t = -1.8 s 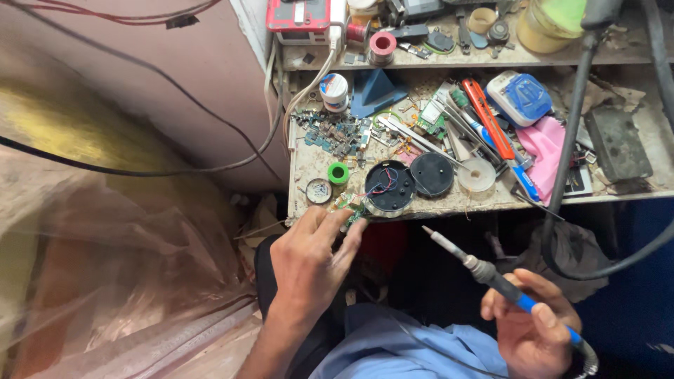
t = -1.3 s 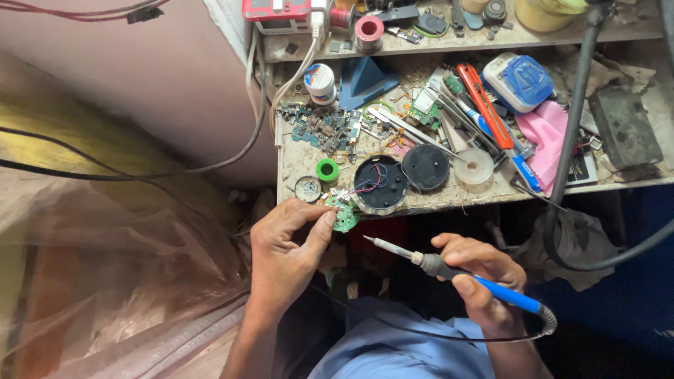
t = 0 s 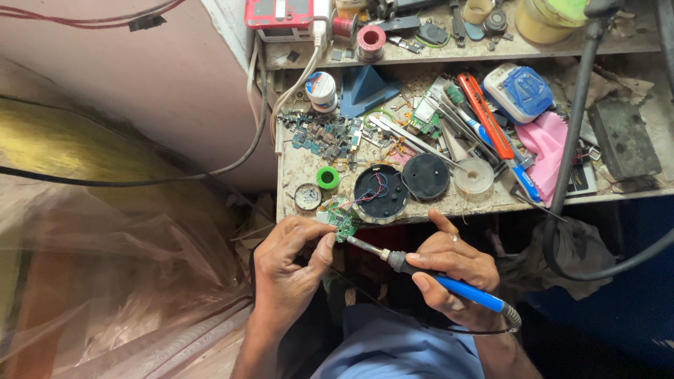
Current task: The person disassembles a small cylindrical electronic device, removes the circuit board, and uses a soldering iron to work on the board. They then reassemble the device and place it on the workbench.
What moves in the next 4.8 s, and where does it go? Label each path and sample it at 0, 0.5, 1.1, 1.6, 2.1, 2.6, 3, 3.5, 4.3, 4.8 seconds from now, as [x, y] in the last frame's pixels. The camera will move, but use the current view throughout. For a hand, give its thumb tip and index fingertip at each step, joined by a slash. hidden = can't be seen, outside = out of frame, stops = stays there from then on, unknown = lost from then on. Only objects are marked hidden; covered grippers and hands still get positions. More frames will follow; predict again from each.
blue-handled soldering iron: [427, 272] [426, 271] [429, 270] [432, 266] [428, 263] [428, 265] [456, 275] [410, 268] [402, 265] [452, 287]
left hand: [331, 237]/[330, 229] [333, 236]/[332, 228] [324, 230]/[322, 231] [326, 219]/[327, 198] [338, 208]/[333, 198] [332, 215]/[333, 201] [341, 226]/[334, 212] [318, 214]/[316, 205] stops
right hand: [417, 274]/[413, 259] [414, 276]/[411, 259] [422, 273]/[418, 258] [426, 267]/[421, 252] [420, 263]/[416, 249] [421, 265]/[417, 248] [451, 275]/[446, 259] [402, 266]/[398, 250] [388, 265]/[386, 244] [445, 285]/[442, 267]

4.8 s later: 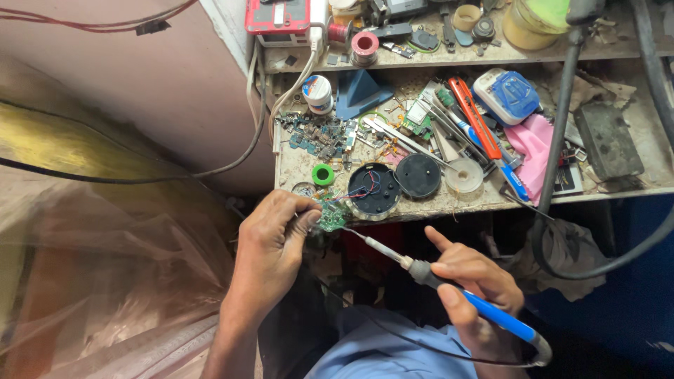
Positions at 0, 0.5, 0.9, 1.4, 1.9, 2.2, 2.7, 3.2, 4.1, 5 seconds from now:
blue-handled soldering iron: [447, 287] [453, 292] [446, 289] [447, 288] [505, 275] [459, 226] [429, 194] [412, 189] [402, 172] [402, 167]
small green circuit board: [332, 215] [332, 212] [331, 211] [336, 210] [334, 209] [343, 211] [346, 210] [348, 208] hidden [364, 202]
left hand: [316, 215]/[311, 208] [317, 204]/[313, 198] [318, 199]/[311, 194] [324, 214]/[324, 205] [323, 211]/[320, 192] [365, 205]/[356, 196] [373, 210]/[372, 196] [366, 199]/[362, 190] [361, 193]/[358, 183] [363, 195]/[359, 182]
right hand: [440, 285]/[437, 268] [448, 293]/[443, 277] [440, 288]/[437, 271] [441, 286]/[437, 269] [505, 294]/[503, 251] [433, 243]/[439, 216] [381, 211]/[400, 186] [386, 211]/[387, 192] [371, 192]/[380, 168] [371, 192]/[382, 169]

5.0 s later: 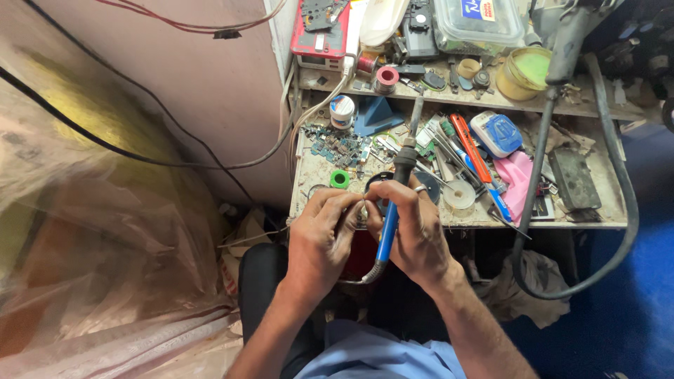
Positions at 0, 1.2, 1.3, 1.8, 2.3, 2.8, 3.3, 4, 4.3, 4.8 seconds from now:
blue-handled soldering iron: [398, 187] [404, 183] [404, 182] [410, 179] [402, 178] [402, 178] [482, 279] [398, 282] [380, 277] [368, 273]
small green circuit board: [360, 216] [360, 212] [361, 211] [361, 209] [356, 206] [350, 212] [345, 214] [337, 221] [327, 225] [318, 227]
left hand: [359, 210]/[358, 197] [364, 196]/[364, 188] [364, 196]/[364, 187] [367, 204]/[364, 195] [359, 197]/[351, 193] [342, 192]/[334, 188] [344, 211]/[340, 196] [332, 209]/[329, 200] [318, 212]/[317, 201] [309, 217]/[305, 204]
right hand: [367, 208]/[381, 186] [377, 207]/[391, 183] [377, 207]/[392, 182] [378, 204]/[396, 179] [373, 203]/[388, 177] [373, 202]/[388, 178] [442, 296]/[461, 274] [391, 281]/[390, 257] [372, 274]/[372, 250] [358, 272]/[361, 250]

